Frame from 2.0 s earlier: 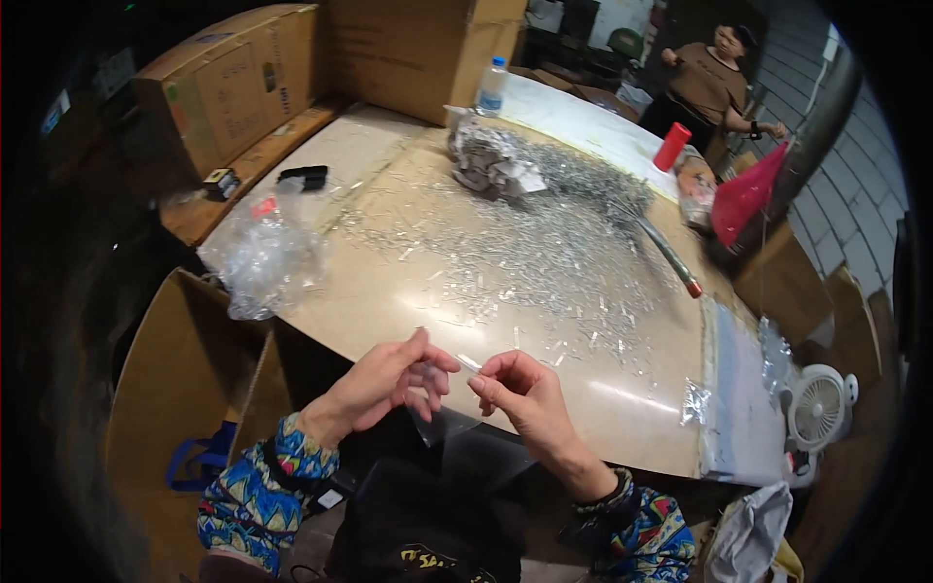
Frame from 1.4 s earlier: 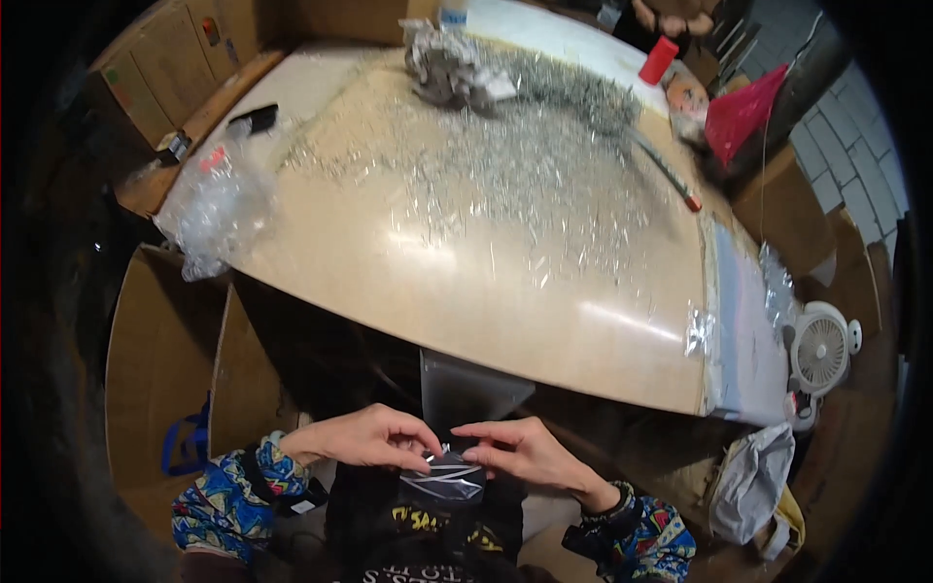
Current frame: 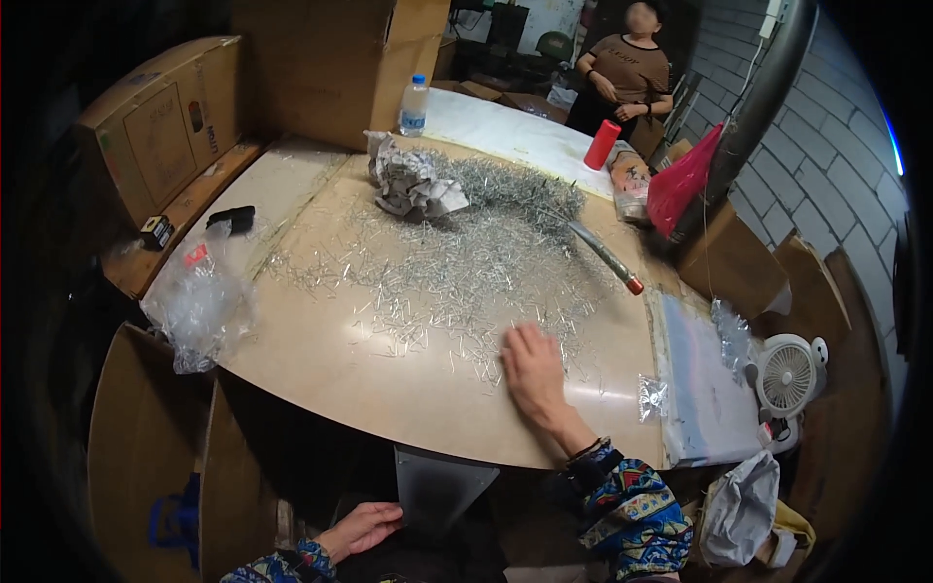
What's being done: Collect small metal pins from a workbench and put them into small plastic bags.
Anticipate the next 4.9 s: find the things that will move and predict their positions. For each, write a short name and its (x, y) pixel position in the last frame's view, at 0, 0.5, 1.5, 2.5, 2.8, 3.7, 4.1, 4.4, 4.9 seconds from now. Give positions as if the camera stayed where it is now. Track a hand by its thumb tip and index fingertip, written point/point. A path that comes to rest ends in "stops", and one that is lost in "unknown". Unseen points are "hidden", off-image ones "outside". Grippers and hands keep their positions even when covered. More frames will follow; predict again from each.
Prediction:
small batch of metal pins: (499, 357) (476, 381) (484, 383) stops
left hand: (396, 510)/(408, 506) (396, 502)/(427, 508) stops
right hand: (498, 356)/(506, 333) (507, 380)/(507, 366) (564, 369)/(562, 365) (601, 367)/(598, 363) (603, 376)/(598, 372) (548, 400)/(541, 395) (545, 314)/(550, 315) (541, 322)/(546, 325) (424, 233)/(421, 189)

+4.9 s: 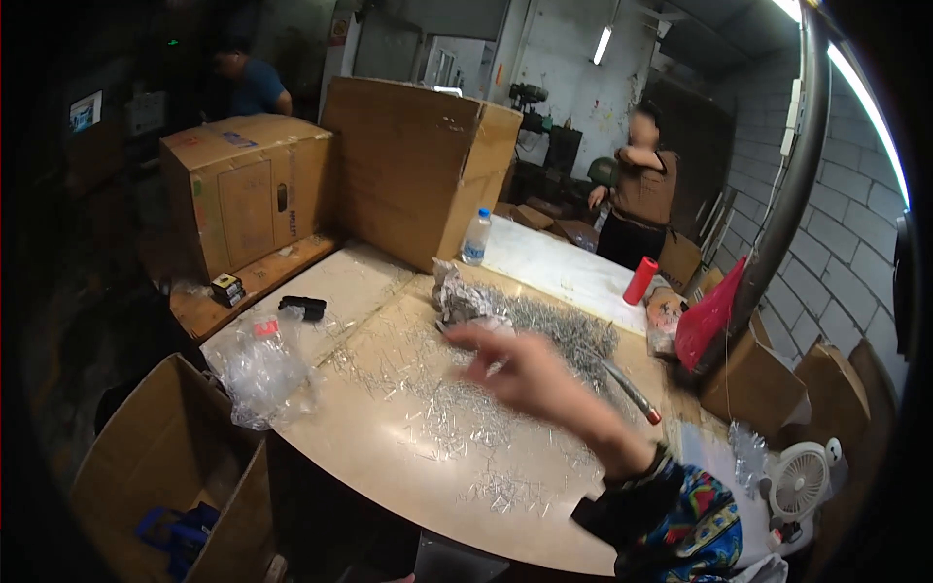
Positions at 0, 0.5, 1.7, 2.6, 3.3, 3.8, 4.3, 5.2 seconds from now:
left hand: (416, 574)/(437, 582) (407, 576)/outside (403, 574)/outside (405, 572)/outside (406, 575)/outside (406, 572)/(428, 582) (409, 571)/(431, 580) outside
right hand: (485, 368)/(486, 331) (563, 459)/(568, 455) (577, 462)/(576, 467) (571, 465)/(571, 470) outside (577, 541)/(566, 542) (557, 506)/(553, 505) (394, 504)/(392, 506)

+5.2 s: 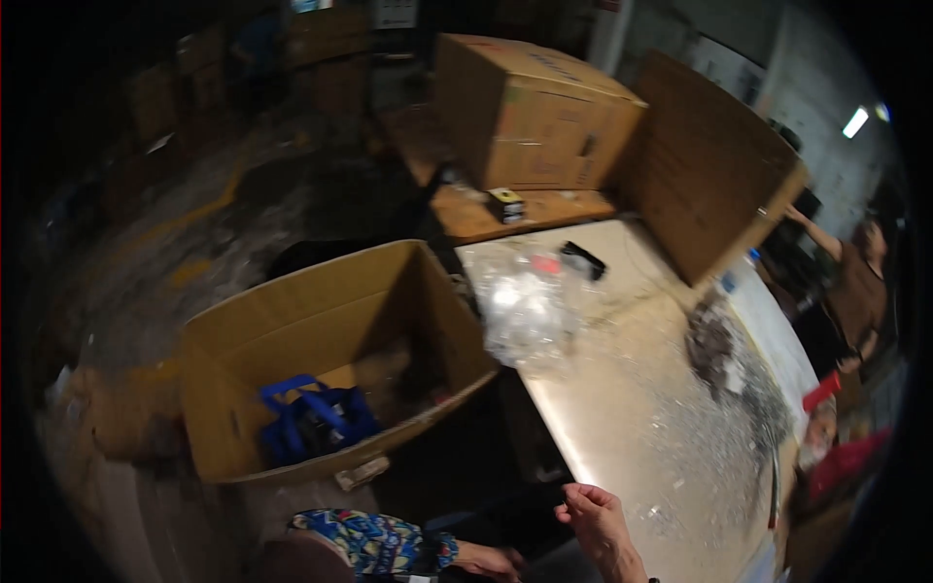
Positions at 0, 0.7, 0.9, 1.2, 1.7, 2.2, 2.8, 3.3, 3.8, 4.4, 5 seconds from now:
small clear plastic bag: hidden hidden hidden (512, 580) (502, 581) (503, 580) (505, 582) (503, 580) (493, 579) (512, 571) (510, 581)
small batch of metal pins: (663, 520) (659, 513) (658, 510) (656, 506) (652, 516) (652, 513) (651, 526) (644, 527) (607, 530) (521, 561) (496, 576)
left hand: (521, 582)/(530, 580) outside (511, 582)/outside (507, 578)/(518, 578) (495, 575)/(502, 576) (495, 576)/(504, 576) (496, 577)/(505, 576) (493, 575)/(503, 577) (483, 577)/(491, 579) (496, 582)/(508, 576) outside
right hand: (572, 490)/(565, 490) (437, 407)/(451, 378) (570, 475)/(571, 464) (645, 515)/(656, 501) (678, 512)/(685, 499) (660, 505)/(671, 495) (669, 530)/(677, 510) (683, 525)/(691, 507) (575, 534)/(610, 515) outside/(546, 563) outside/(518, 574)

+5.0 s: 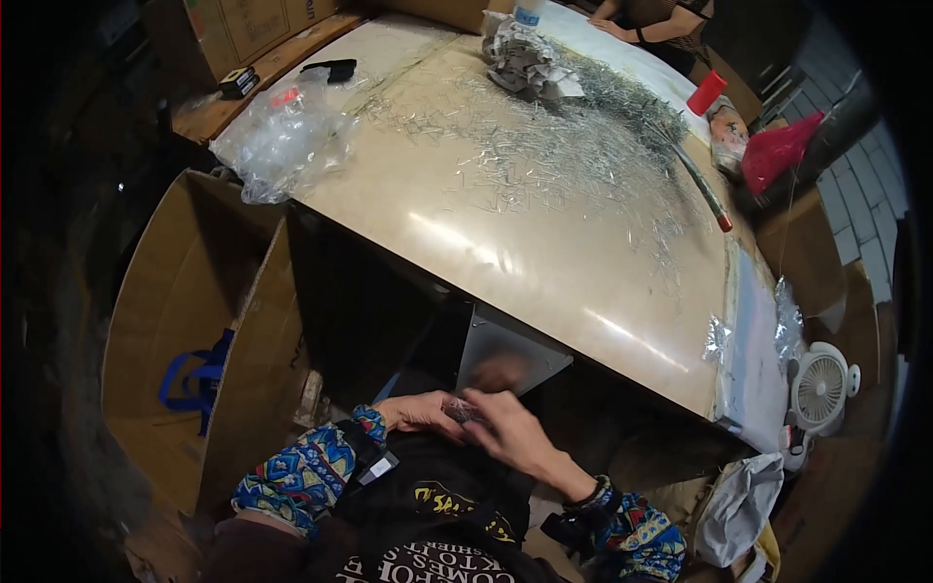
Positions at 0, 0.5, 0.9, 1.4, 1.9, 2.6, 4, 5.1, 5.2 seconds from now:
small clear plastic bag: (461, 414) (468, 382) (518, 348) (565, 321) (711, 325) (727, 325) stops
small clear plastic bag: hidden hidden hidden hidden hidden hidden hidden (310, 143) (396, 191)
small batch of metal pins: (461, 412) (466, 385) (505, 357) (540, 331) (695, 330) hidden hidden hidden hidden
left hand: (460, 434)/(478, 422) (471, 410)/(491, 384) (496, 382)/(515, 362) (535, 338)/(547, 322) (508, 330)/(515, 323) (336, 184)/(330, 185) (337, 169)/(323, 153) (332, 141)/(330, 140) (410, 190)/(417, 202)
right hand: (472, 429)/(467, 400) (489, 396)/(495, 341) (529, 333)/(534, 324) (585, 277)/(581, 272) (721, 322)/(715, 330) (668, 298)/(671, 283) (574, 301)/(578, 280) (560, 323)/(560, 295) (539, 306)/(540, 263)

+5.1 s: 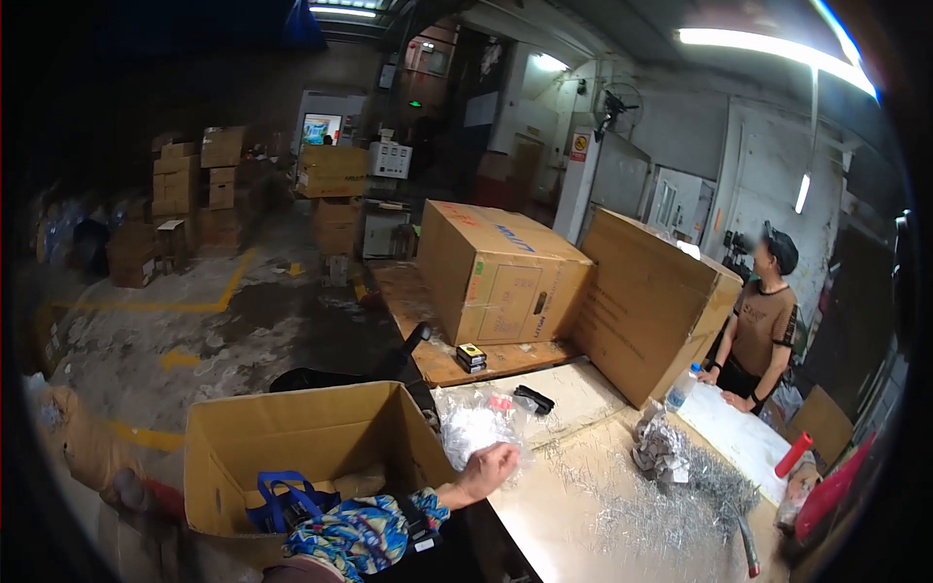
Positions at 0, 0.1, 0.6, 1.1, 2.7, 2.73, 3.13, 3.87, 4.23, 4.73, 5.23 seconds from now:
small clear plastic bag: (504, 449) (544, 511) outside outside outside outside outside outside outside outside outside
small batch of metal pins: hidden hidden hidden hidden (622, 566) (613, 574) outside outside outside outside outside
left hand: (519, 458)/(517, 454) (552, 514)/(550, 522) outside outside outside outside outside outside outside outside outside
right hand: outside outside/(602, 581) outside outside (609, 566)/(618, 552) (614, 566)/(622, 553) (623, 565)/(639, 550) (624, 565)/(636, 550) (662, 576)/(666, 568) outside outside

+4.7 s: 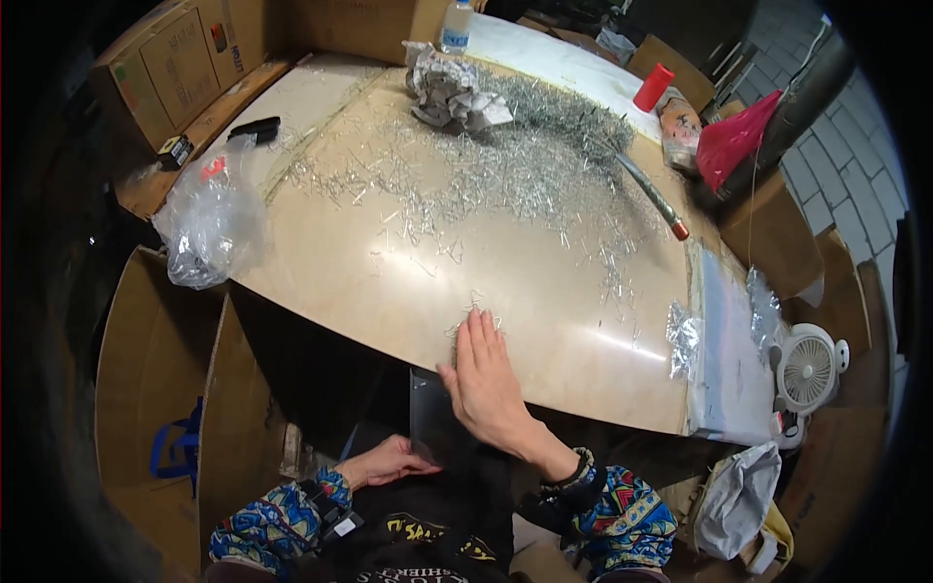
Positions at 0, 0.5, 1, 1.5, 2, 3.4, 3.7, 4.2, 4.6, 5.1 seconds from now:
small clear plastic bag: (427, 466) (432, 457) (435, 455) (406, 475) (564, 392) (686, 347) stops
small clear plastic bag: hidden hidden hidden hidden hidden (235, 218) (257, 224) (369, 355) (419, 401) (450, 444)
small batch of metal pins: (475, 329) (434, 442) (441, 451) (414, 478) (541, 393) hidden hidden hidden hidden hidden
left hand: (429, 464)/(439, 460) (429, 468)/(446, 452) (437, 468)/(452, 452) (407, 486)/(431, 465) (431, 439)/(448, 418) (233, 235)/(237, 234) (266, 246)/(269, 247) (346, 323)/(375, 338) (412, 356)/(420, 354) (448, 411)/(454, 406)
right hand: (450, 365)/(474, 324) (451, 424)/(450, 417) (460, 433)/(461, 416) (489, 407)/(498, 380) (574, 386)/(577, 392) (462, 393)/(460, 362) (434, 389)/(434, 355) (405, 350)/(404, 306) (455, 399)/(456, 397) (467, 405)/(458, 391)

